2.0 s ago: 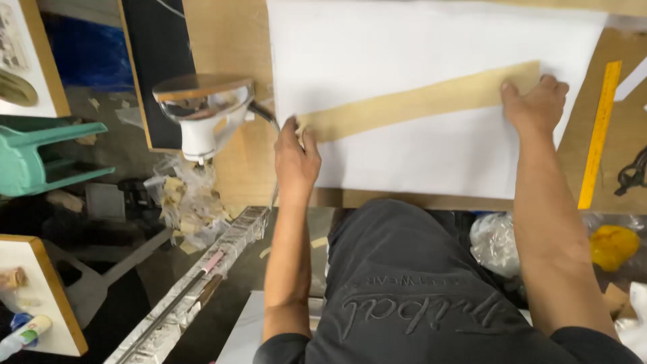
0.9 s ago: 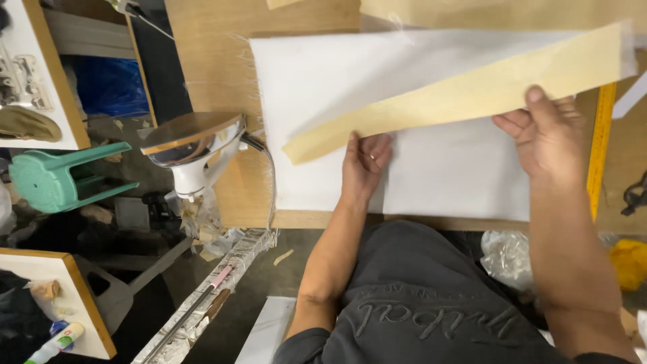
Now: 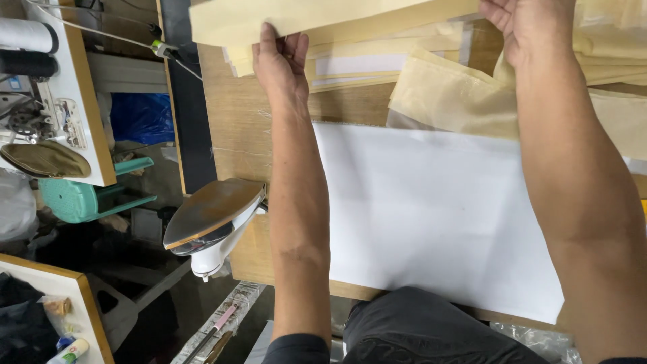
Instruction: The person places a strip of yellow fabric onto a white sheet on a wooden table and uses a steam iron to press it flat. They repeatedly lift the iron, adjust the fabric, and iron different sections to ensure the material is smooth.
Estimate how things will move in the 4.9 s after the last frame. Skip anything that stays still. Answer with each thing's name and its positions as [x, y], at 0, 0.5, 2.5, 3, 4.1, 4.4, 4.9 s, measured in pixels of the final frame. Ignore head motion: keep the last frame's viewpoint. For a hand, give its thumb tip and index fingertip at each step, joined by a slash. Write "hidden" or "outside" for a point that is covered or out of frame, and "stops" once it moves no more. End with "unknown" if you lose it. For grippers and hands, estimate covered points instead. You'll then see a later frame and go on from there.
narrow yellow fabric strip with tapered end: [374, 8] [364, 18] hidden hidden hidden hidden hidden
long yellow fabric strip: [505, 108] [505, 108] [472, 128] [466, 129] [431, 215] stops
white and chrome iron: [214, 224] [214, 224] [214, 224] [214, 224] [214, 224] [214, 224] [193, 208]
left hand: [264, 27]/[274, 32] [274, 42]/[285, 45] [357, 135]/[360, 120] [353, 135]/[359, 126] [328, 245]/[337, 238] [296, 263]/[294, 250] [212, 239]/[205, 228]

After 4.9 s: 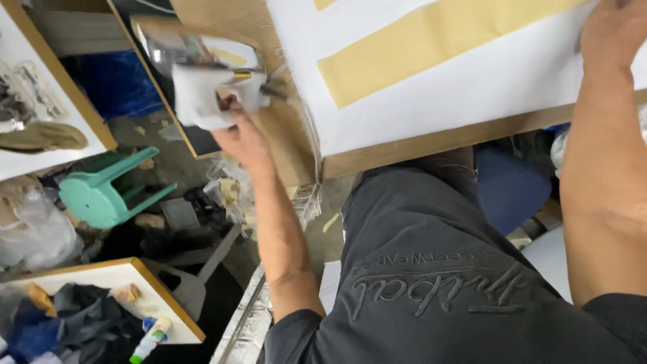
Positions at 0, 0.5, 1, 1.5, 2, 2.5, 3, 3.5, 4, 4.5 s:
white and chrome iron: [202, 76] [369, 80] [518, 6] outside outside outside [372, 75] [382, 73] outside outside
left hand: [237, 106]/[225, 101] [379, 100]/[347, 102] [547, 25]/[500, 24] outside outside outside/[538, 1] [395, 86]/[363, 78] [404, 88]/[367, 90] [621, 2]/[559, 0] outside

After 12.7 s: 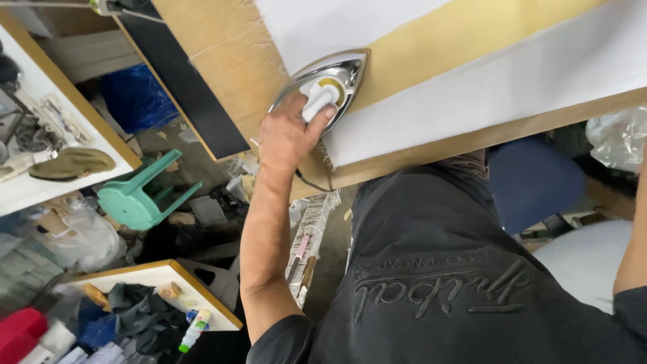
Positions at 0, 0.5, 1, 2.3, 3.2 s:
white and chrome iron: [321, 96] [418, 38] outside outside [370, 67]
left hand: [333, 111]/[307, 108] [443, 64]/[400, 53] outside [524, 3]/[460, 12] [392, 78]/[353, 80]

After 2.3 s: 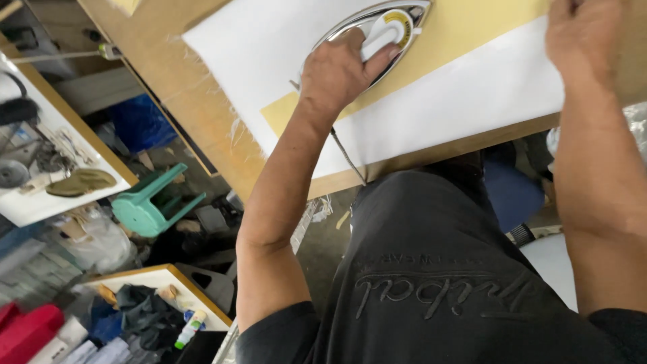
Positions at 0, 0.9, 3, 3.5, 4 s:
white and chrome iron: [369, 45] [294, 97] [327, 102] [281, 121] [408, 32]
left hand: [394, 50]/[358, 55] [310, 107]/[284, 108] [340, 102]/[325, 114] [281, 121]/[271, 129] [451, 44]/[403, 46]

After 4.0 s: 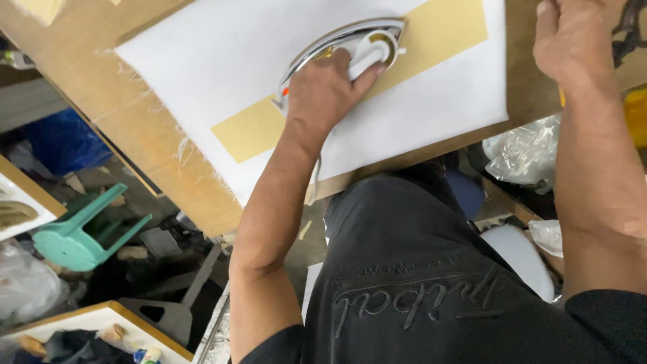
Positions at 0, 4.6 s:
long yellow fabric strip: [369, 81] outside
white and chrome iron: [344, 59] [108, 183]
left hand: [381, 70]/[341, 70] outside

